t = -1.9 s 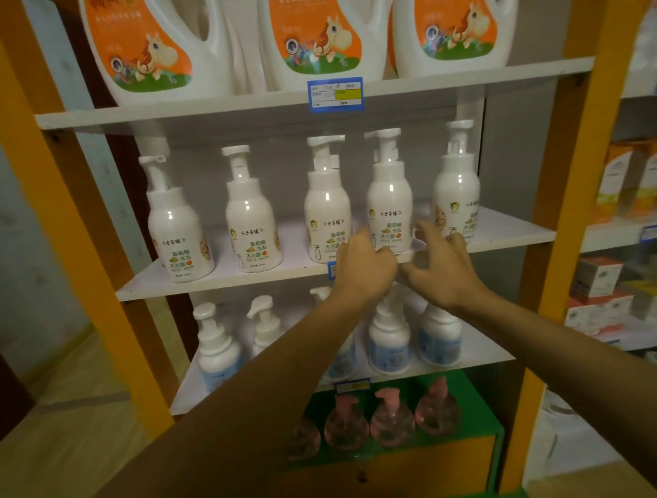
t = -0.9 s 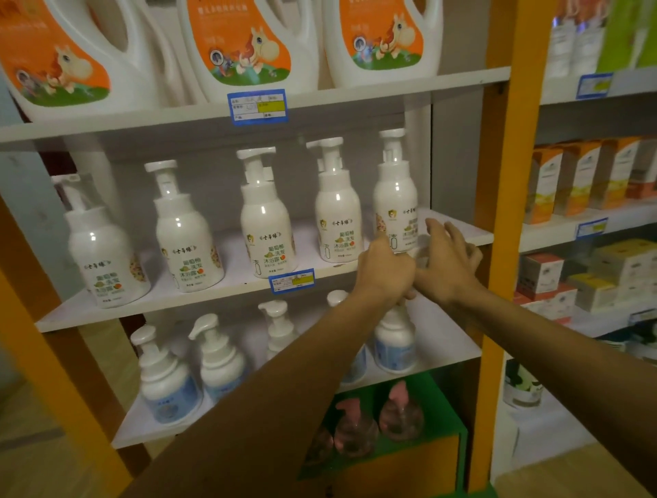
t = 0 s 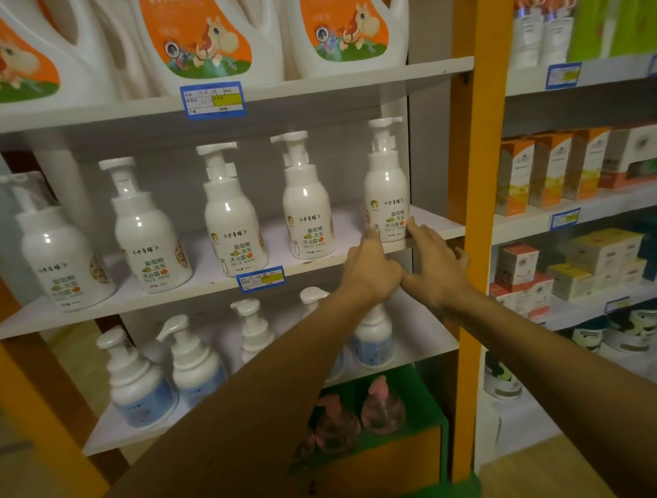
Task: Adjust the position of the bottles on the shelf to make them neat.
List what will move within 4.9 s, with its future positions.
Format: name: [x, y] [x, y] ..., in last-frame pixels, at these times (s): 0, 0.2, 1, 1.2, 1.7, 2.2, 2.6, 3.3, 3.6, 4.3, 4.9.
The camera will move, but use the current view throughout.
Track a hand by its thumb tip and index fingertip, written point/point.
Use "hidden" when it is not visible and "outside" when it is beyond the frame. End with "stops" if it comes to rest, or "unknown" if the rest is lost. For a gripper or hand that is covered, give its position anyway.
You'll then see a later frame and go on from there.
white pump bottle with blue label: [257, 339] [257, 339] [257, 339] [257, 339] [257, 339] [257, 339] [257, 339] [257, 339] [257, 339] [257, 339] [262, 353]
left hand: [386, 267]/[383, 231] [387, 270]/[381, 231] [117, 400]/[126, 380] [94, 417]/[102, 395] [120, 439]/[128, 406] [104, 443]/[116, 426] [188, 405]/[194, 386] [211, 417]/[219, 389] [225, 392]/[232, 382] [192, 421]/[203, 397] [262, 378]/[262, 366]
right hand: [390, 266]/[401, 219] [386, 271]/[398, 223] [154, 415]/[156, 378] [139, 430]/[140, 388] [135, 455]/[155, 380] [164, 437]/[166, 402] [202, 429]/[211, 381] [260, 407]/[262, 374] [277, 387]/[280, 356] [199, 433]/[211, 381] [263, 393]/[275, 363]

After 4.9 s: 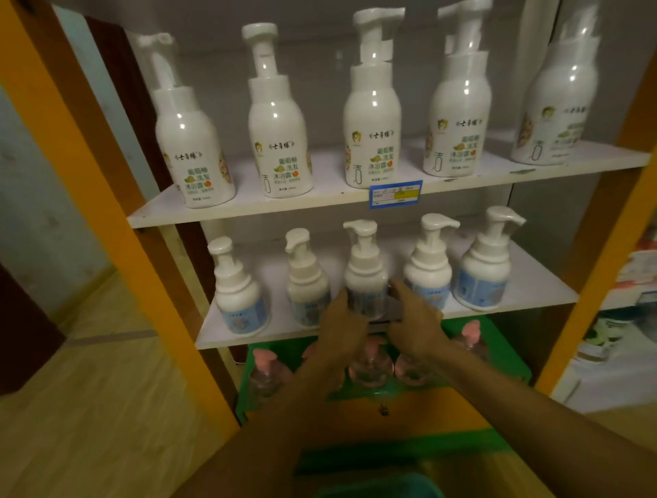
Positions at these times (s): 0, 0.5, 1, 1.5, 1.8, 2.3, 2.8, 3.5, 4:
white pump bottle with blue label: [485, 268] [485, 268] [485, 268] [485, 268] [485, 268] [485, 268] [494, 267] [512, 263] [513, 263]
left hand: [367, 302]/[363, 291] [359, 319]/[367, 284] [367, 322]/[375, 302] [447, 297]/[438, 276] [438, 298]/[432, 279] [432, 300]/[438, 284] [506, 309]/[506, 293] [512, 311]/[516, 292] [453, 359]/[460, 343]
right hand: [375, 316]/[380, 290] [406, 322]/[397, 278] [437, 320]/[432, 297] [453, 303]/[456, 284] [449, 306]/[448, 277] [461, 310]/[464, 278] [505, 309]/[516, 276] [518, 316]/[531, 273] [462, 354]/[466, 321]

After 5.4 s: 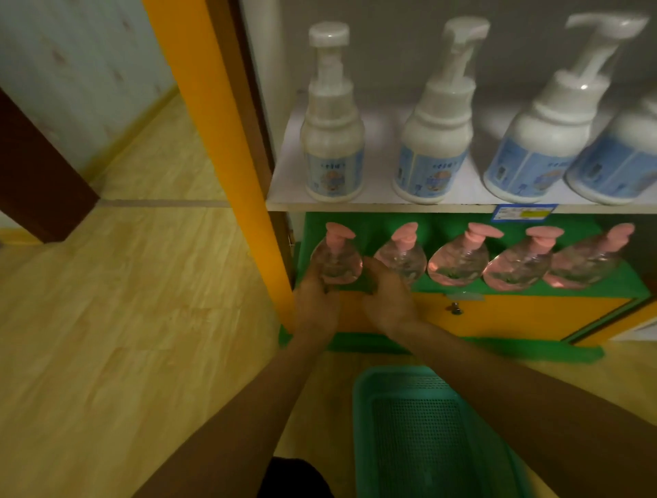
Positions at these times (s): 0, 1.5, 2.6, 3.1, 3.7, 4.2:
round clear pink pump bottle: [518, 264] [518, 264] [518, 264] [547, 266] [560, 266] [557, 265]
left hand: [327, 285]/[333, 262] [458, 275]/[456, 267] [489, 283]/[501, 275] [553, 274]/[543, 265] [567, 275]/[553, 258] [561, 276]/[546, 255]
right hand: [367, 295]/[357, 263] [484, 293]/[479, 258] [538, 292]/[542, 271] [556, 287]/[569, 246] [564, 284]/[578, 244] [561, 287]/[573, 248]

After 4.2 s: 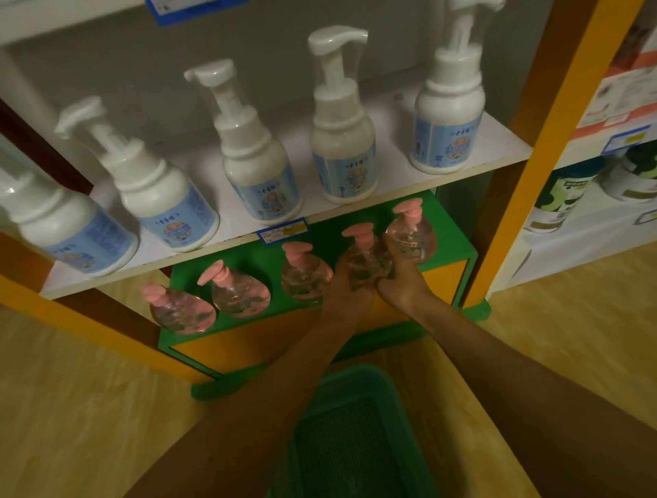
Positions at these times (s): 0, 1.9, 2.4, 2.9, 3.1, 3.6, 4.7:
round clear pink pump bottle: [412, 236] [431, 238] [432, 237] [433, 237] [421, 240] hidden hidden
right hand: [371, 278]/[379, 237] [444, 269]/[452, 225] [442, 270]/[452, 225] [450, 248]/[452, 234] [436, 234]/[423, 215] [382, 217]/[366, 159] [385, 221]/[379, 157]

